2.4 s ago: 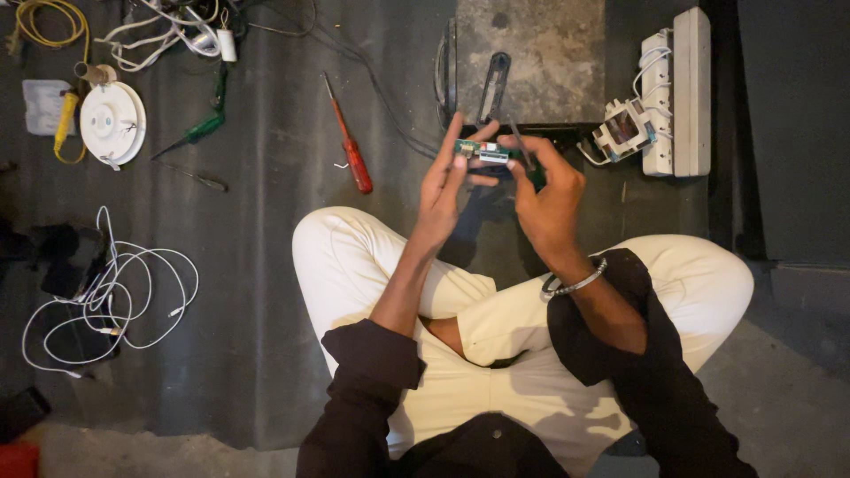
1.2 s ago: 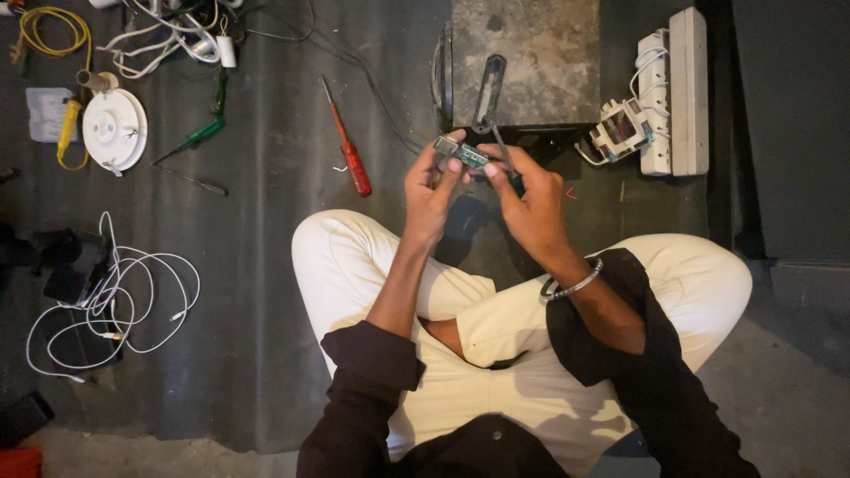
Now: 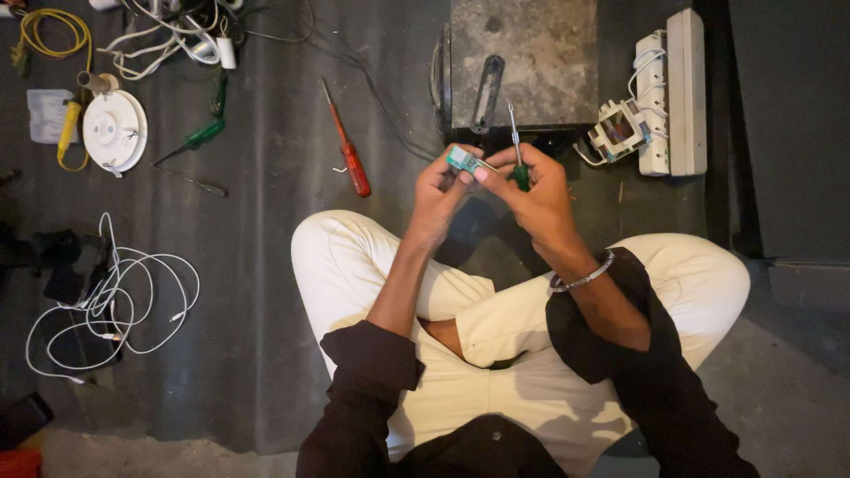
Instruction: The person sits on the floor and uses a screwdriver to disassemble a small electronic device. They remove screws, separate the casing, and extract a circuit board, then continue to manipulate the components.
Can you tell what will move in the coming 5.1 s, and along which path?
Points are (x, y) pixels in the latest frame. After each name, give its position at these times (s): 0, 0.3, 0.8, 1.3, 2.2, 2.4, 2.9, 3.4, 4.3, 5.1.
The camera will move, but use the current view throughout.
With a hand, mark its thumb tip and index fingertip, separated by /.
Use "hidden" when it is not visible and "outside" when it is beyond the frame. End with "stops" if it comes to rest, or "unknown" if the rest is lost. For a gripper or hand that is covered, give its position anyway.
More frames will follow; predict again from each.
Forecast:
small green circuit board: (469, 161) (474, 158) (478, 159) (473, 163) (471, 165) (462, 160) (460, 164) (459, 166) (464, 172) (443, 166)
green-handled screwdriver: (518, 151) (523, 149) (522, 152) (518, 155) (509, 161) (518, 157) (514, 162) (519, 162) (532, 151) (504, 166)
left hand: (474, 170)/(479, 154) (448, 161)/(465, 142) (454, 157)/(464, 143) (465, 162)/(468, 144) (468, 168)/(468, 143) (456, 163)/(456, 141) (463, 170)/(456, 142) (464, 174)/(456, 157) (472, 175)/(468, 159) (455, 163)/(442, 155)
right hand: (483, 178)/(488, 168) (483, 172)/(493, 160) (484, 169)/(496, 159) (479, 175)/(490, 162) (470, 185)/(490, 162) (471, 184)/(495, 158) (481, 179)/(493, 158) (485, 173)/(496, 161) (502, 156)/(507, 142) (510, 184)/(482, 146)

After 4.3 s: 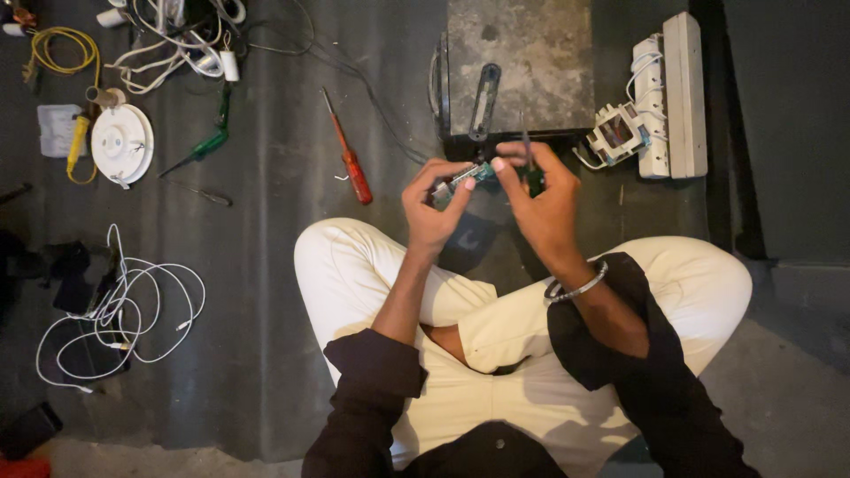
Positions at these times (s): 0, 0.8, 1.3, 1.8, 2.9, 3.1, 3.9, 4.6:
small green circuit board: (462, 179) (441, 173) (441, 174) (439, 174) (435, 174) (437, 176) (434, 176) (426, 179)
green-handled screwdriver: (529, 157) (501, 172) (498, 179) (505, 175) (510, 172) (501, 180) stops
left hand: (470, 181)/(466, 166) (453, 171)/(441, 163) (453, 170)/(442, 161) (452, 170)/(441, 161) (447, 171)/(438, 159) (450, 173)/(439, 163) (443, 168)/(439, 162) (434, 170)/(432, 168)
right hand: (499, 163)/(504, 148) (507, 189)/(478, 153) (501, 192)/(473, 158) (503, 187)/(480, 150) (505, 180)/(487, 145) (495, 194)/(475, 159) stops

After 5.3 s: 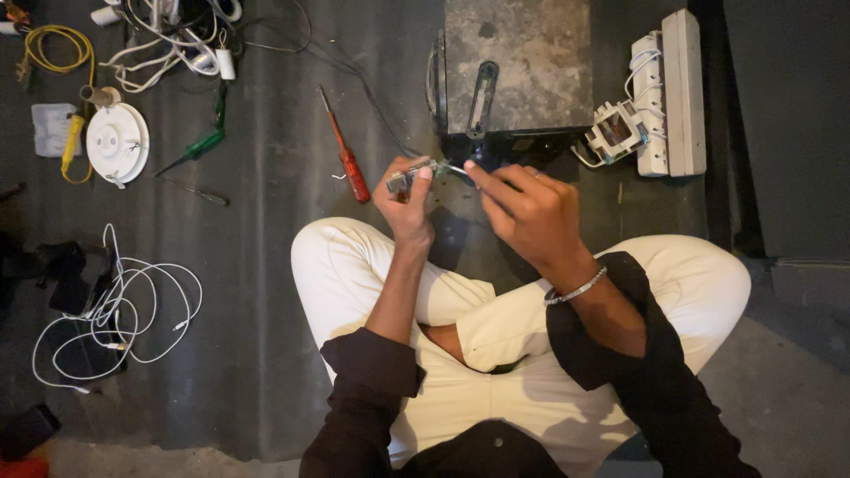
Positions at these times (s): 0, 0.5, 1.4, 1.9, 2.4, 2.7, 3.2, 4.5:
small green circuit board: (414, 174) (413, 173) (414, 170) (417, 170) (419, 170) (421, 168) (419, 160) (421, 158)
left hand: (427, 171)/(427, 166) (421, 167)/(424, 165) (422, 162)/(428, 159) (424, 164)/(430, 161) (425, 164)/(431, 162) (429, 164)/(432, 158) (427, 161)/(428, 149) (434, 162)/(420, 146)

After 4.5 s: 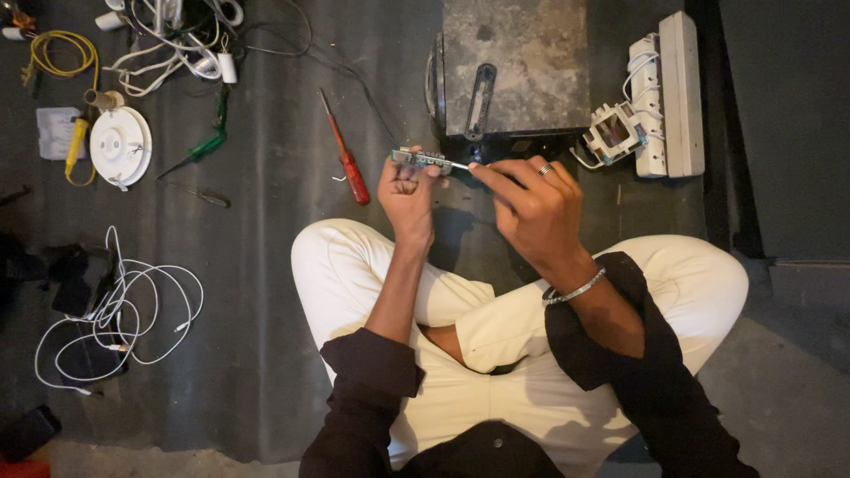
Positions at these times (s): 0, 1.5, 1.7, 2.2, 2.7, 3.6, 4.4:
small green circuit board: (421, 159) (437, 156) (419, 154) (421, 157) (415, 160) (434, 159) (458, 169)
green-handled screwdriver: (490, 175) (491, 179) (492, 178) (491, 180) (503, 173) (508, 164) (516, 159)
left hand: (434, 163)/(420, 147) (449, 168)/(438, 145) (431, 160)/(417, 140) (437, 165)/(420, 147) (427, 162)/(410, 148) (440, 165)/(435, 144) (475, 188)/(452, 142)
right hand: (498, 188)/(476, 167) (482, 180)/(476, 162) (485, 180)/(480, 161) (485, 185)/(477, 167) (490, 173)/(487, 156) (490, 168)/(493, 169) (485, 177)/(487, 164)

